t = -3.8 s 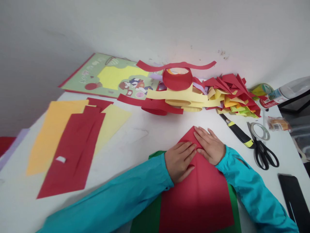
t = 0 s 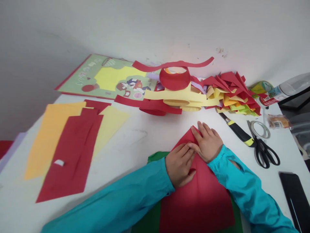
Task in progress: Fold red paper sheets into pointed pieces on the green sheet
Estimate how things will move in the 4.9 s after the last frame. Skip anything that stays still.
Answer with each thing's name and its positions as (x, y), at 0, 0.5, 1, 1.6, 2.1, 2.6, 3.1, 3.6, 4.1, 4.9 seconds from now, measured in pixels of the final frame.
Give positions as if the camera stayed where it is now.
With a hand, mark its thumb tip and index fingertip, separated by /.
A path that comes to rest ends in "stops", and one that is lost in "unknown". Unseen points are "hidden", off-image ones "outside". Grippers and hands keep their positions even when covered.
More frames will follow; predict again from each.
left hand: (195, 169)/(198, 153) (195, 168)/(198, 152) (193, 167)/(198, 151) (194, 168)/(199, 153) (194, 167)/(199, 153) (194, 168)/(198, 152) (194, 168)/(198, 152) (193, 167)/(198, 152) (194, 166)/(198, 152) (195, 162)/(199, 148)
right hand: (189, 143)/(192, 127) (197, 140)/(193, 127) unknown

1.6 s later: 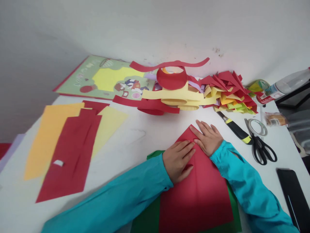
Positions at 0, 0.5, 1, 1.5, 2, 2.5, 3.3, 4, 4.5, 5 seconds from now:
right hand: (195, 139)/(191, 127) (195, 139)/(191, 126) (192, 137)/(191, 124) (194, 139)/(193, 124) (204, 145)/(202, 130) (214, 153)/(215, 137) (197, 130)/(196, 122) (195, 131)/(195, 120) (206, 142)/(205, 132) (222, 153)/(219, 148)

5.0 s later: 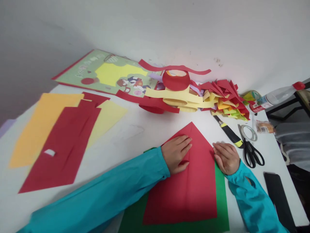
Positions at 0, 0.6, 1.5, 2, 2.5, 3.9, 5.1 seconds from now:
left hand: (188, 160)/(192, 146) (187, 159)/(191, 145) (188, 158)/(191, 145) (186, 161)/(188, 145) (184, 135)/(189, 129) (165, 152)/(173, 148) (169, 141)/(175, 138)
right hand: (216, 154)/(213, 150) (195, 145)/(190, 139) (194, 147)/(189, 143) (190, 149)/(188, 142) stops

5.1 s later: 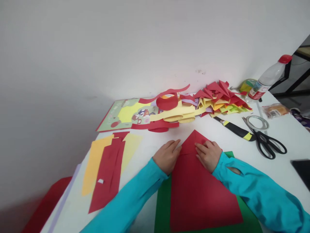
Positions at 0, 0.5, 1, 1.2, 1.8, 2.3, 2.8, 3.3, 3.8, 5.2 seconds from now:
left hand: (177, 152)/(182, 147) (196, 143)/(199, 138) (196, 142)/(198, 138) (197, 141)/(198, 138) (197, 141)/(198, 138) (197, 140)/(198, 137) (197, 140)/(198, 137) (195, 146)/(198, 139) (197, 149)/(198, 141) (200, 151)/(198, 140)
right hand: (196, 153)/(195, 148) (197, 153)/(196, 151) (197, 153)/(194, 150) (200, 135)/(196, 132) (198, 133)/(195, 129) (199, 132)/(195, 129) (199, 133)/(194, 128) (198, 136)/(193, 128) (198, 138)/(194, 128) (199, 139)/(198, 132)

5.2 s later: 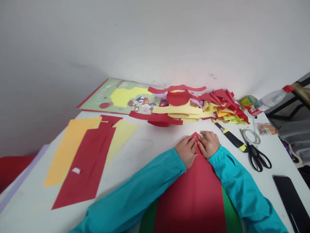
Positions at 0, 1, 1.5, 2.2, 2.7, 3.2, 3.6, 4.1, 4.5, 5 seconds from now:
left hand: (197, 154)/(197, 142) (198, 153)/(197, 143) (199, 153)/(198, 138) (200, 152)/(199, 137) (200, 152)/(198, 137) (199, 152)/(198, 138) (200, 153)/(196, 139) (201, 154)/(196, 138) (200, 152)/(197, 138) (181, 168)/(182, 152)
right hand: (198, 142)/(197, 135) (199, 143)/(196, 137) (199, 141)/(197, 134) (208, 151)/(206, 147) (217, 158)/(213, 156) (223, 160)/(220, 161) (202, 138)/(198, 133) (198, 138)/(194, 133) stops

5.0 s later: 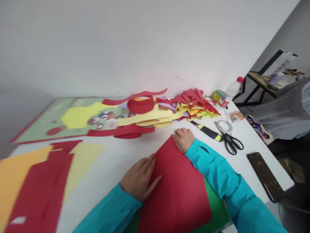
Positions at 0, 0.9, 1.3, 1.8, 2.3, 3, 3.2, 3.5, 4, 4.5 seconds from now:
left hand: (159, 175)/(159, 159) (148, 173)/(148, 164) (172, 155)/(172, 146) (166, 163)/(169, 156) (171, 171)/(174, 158) (170, 171)/(172, 158) (163, 176)/(166, 161) (155, 183)/(158, 165) (141, 193)/(145, 177) (169, 148)/(174, 143)
right hand: (173, 139)/(170, 136) (173, 140)/(171, 135) (174, 140)/(171, 133) (172, 142)/(171, 133) (173, 143)/(171, 133) (177, 150)/(177, 138) (178, 153)/(177, 148) (173, 160)/(171, 149) stops

